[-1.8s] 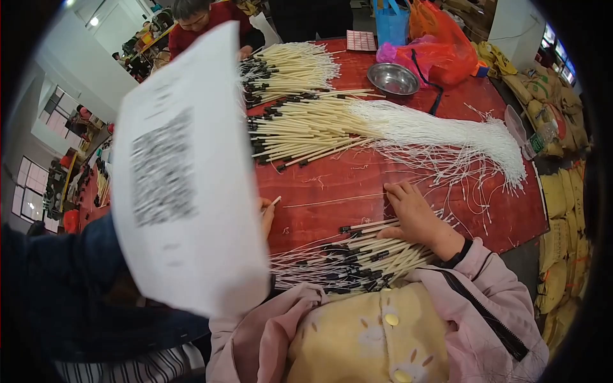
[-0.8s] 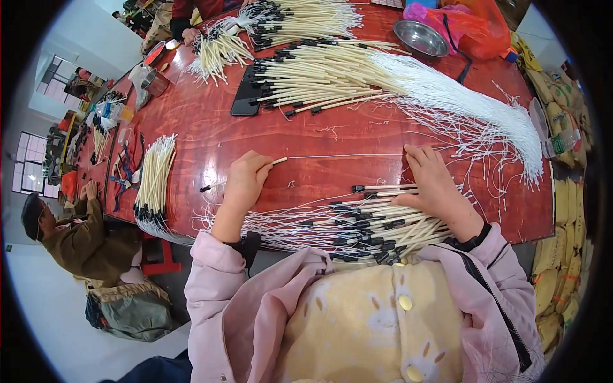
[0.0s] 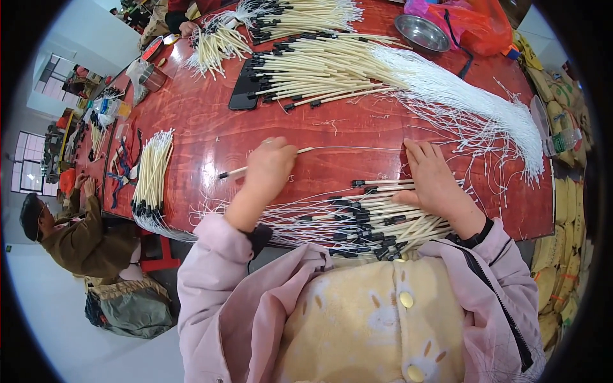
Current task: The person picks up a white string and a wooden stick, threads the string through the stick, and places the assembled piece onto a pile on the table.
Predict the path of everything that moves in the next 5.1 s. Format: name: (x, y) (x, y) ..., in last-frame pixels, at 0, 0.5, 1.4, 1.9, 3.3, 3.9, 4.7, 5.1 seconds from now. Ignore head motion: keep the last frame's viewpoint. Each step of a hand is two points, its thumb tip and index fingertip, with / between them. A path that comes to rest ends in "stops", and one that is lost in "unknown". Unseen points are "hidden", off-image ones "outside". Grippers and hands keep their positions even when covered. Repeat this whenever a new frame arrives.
wooden stick with black tip: (265, 163) (342, 168) (327, 175) (415, 163) (388, 179) stops
white string: (350, 147) (395, 154) (317, 199) (300, 165) hidden hidden hidden hidden
white string: hidden hidden hidden hidden (371, 154) (361, 153) (368, 155) (356, 155)
left hand: (291, 154)/(292, 155) (354, 174)/(347, 156) (314, 180)/(311, 175) (200, 180)/(199, 179) (313, 161)/(309, 157) (301, 156)/(296, 152) (373, 103)/(375, 99) (286, 146)/(292, 140)
right hand: (396, 198)/(409, 148) (394, 177)/(397, 136) (375, 170)/(378, 166) (446, 173)/(449, 166) (422, 179)/(422, 140) (416, 187)/(418, 146) stops

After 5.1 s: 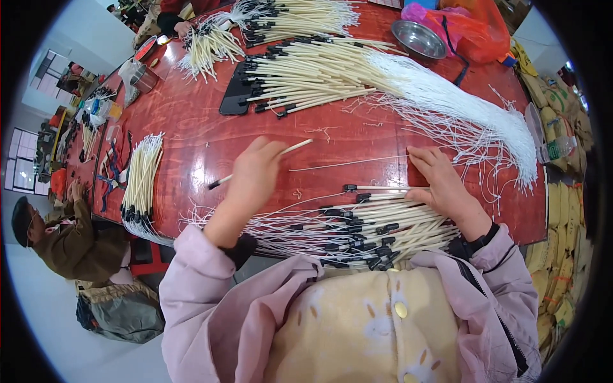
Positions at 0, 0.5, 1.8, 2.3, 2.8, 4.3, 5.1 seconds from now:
wooden stick with black tip: (261, 163) (243, 188) (329, 169) (323, 175) (363, 173) (381, 188) (381, 188)
white string: (349, 163) (349, 162) (298, 190) (309, 204) (278, 183) hidden hidden
left hand: (277, 154)/(283, 147) (256, 183)/(262, 174) (284, 182)/(279, 174) (306, 181)/(303, 174) (223, 182)/(228, 177) (295, 168)/(292, 165) (324, 106)/(322, 99)
right hand: (407, 199)/(414, 155) (405, 201)/(414, 155) (381, 170)/(372, 143) (371, 177)/(371, 174) (414, 174)/(416, 168) (418, 186)/(419, 149) (410, 195)/(420, 155)

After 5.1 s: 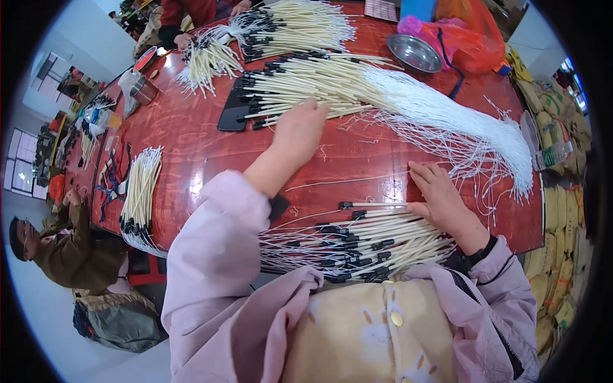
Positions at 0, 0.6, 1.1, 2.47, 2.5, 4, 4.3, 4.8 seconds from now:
wooden stick with black tip: hidden (304, 124) (300, 123) (243, 206) (243, 204) (374, 196) (386, 203) hidden
white string: (347, 180) (347, 180) (346, 180) (346, 180) (347, 180) (278, 194) hidden hidden
left hand: (320, 123)/(319, 116) (331, 118)/(332, 114) (320, 132)/(323, 128) (273, 193)/(274, 189) (274, 192)/(275, 189) (170, 188)/(170, 180) (212, 203)/(207, 189) (406, 152)/(404, 144)
right hand: (405, 210)/(415, 170) (407, 207)/(415, 172) (409, 205)/(415, 172) (406, 209)/(413, 171) (406, 210)/(414, 171) (423, 191)/(427, 189) (430, 235)/(438, 219) (421, 241)/(425, 218)

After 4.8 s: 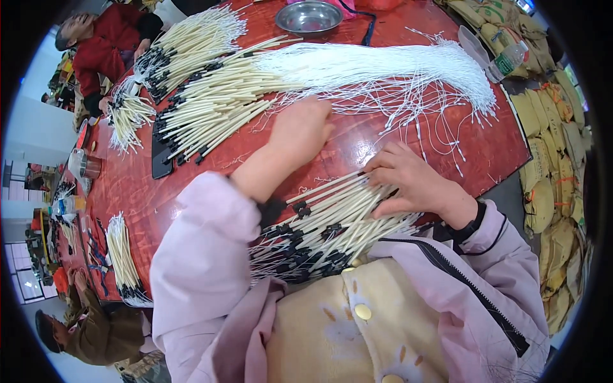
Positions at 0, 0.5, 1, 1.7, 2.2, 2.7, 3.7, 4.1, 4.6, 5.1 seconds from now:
wooden stick with black tip: hidden hidden hidden hidden hidden (238, 133) (190, 234) (190, 232) (232, 195) (262, 185)
white string: hidden hidden hidden (277, 165) (279, 172) (284, 170) (270, 173) (271, 171) (295, 159) (317, 160)
left hand: (328, 124)/(324, 117) (306, 132)/(306, 125) (317, 123)/(315, 120) (224, 207)/(222, 204) (223, 184)/(213, 181) (255, 124)/(255, 118) (197, 222)/(197, 219) (198, 220)/(197, 215) (246, 187)/(246, 182) (234, 196)/(220, 187)
right hand: (376, 211)/(373, 185) (372, 185)/(367, 157) (365, 181)/(356, 153) (345, 167)/(334, 117) (347, 191)/(338, 135) (346, 192)/(335, 135) (344, 192)/(335, 133) (345, 192)/(336, 136) (345, 195)/(335, 136) (330, 174)/(314, 136)

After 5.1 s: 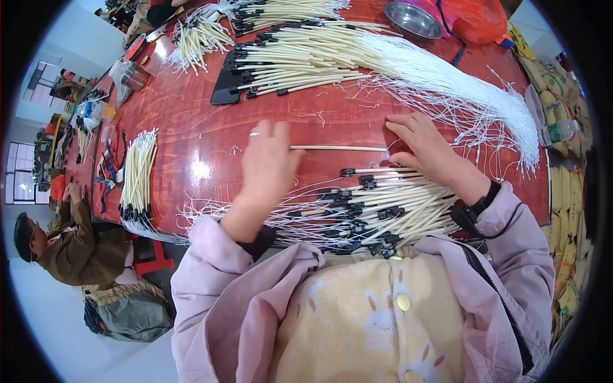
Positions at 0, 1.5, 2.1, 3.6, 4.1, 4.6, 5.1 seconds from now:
wooden stick with black tip: hidden hidden hidden hidden hidden (255, 129) (228, 181)
white string: hidden hidden (391, 131) (349, 143) (346, 143) (350, 142) (342, 142)
left hand: (297, 149)/(288, 134) (409, 109)/(407, 106) (349, 131)/(347, 127) (279, 145)/(267, 144) (299, 72)/(302, 68) (293, 123)/(298, 113) (255, 166)/(256, 160)
right hand: (394, 163)/(391, 123) (428, 197)/(430, 161) (429, 168)/(428, 137) (414, 174)/(422, 134) stops

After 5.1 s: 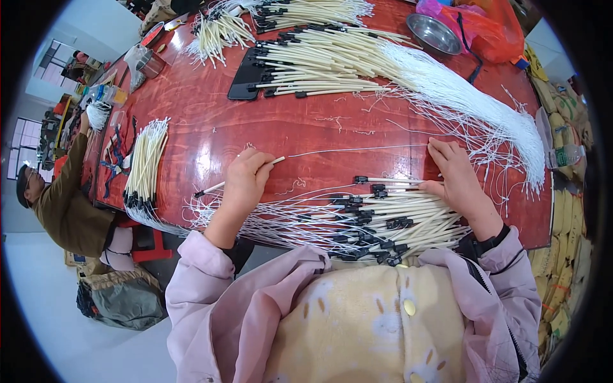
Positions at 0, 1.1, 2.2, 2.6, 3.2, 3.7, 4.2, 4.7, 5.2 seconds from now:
wooden stick with black tip: (239, 177) (243, 173) (340, 152) (350, 159) (390, 182) stops
white string: (356, 148) (358, 145) (400, 149) (287, 152) hidden hidden hidden hidden hidden
white string: hidden hidden hidden hidden hidden (416, 134) (369, 146) (360, 150) (361, 150)
left hand: (268, 164)/(270, 159) (273, 160)/(275, 155) (300, 152)/(287, 138) (271, 141)/(263, 143) (257, 155)/(250, 141) (376, 134)/(379, 130) (303, 160)/(306, 157) (299, 149)/(292, 142) (341, 90)/(343, 84)
right hand: (423, 187)/(432, 146) (422, 189)/(433, 146) (406, 170)/(404, 133) (400, 159)/(402, 156) (454, 220)/(459, 196) (441, 198)/(444, 168) (420, 163)/(422, 122) (415, 193)/(424, 142) (415, 196)/(424, 142)

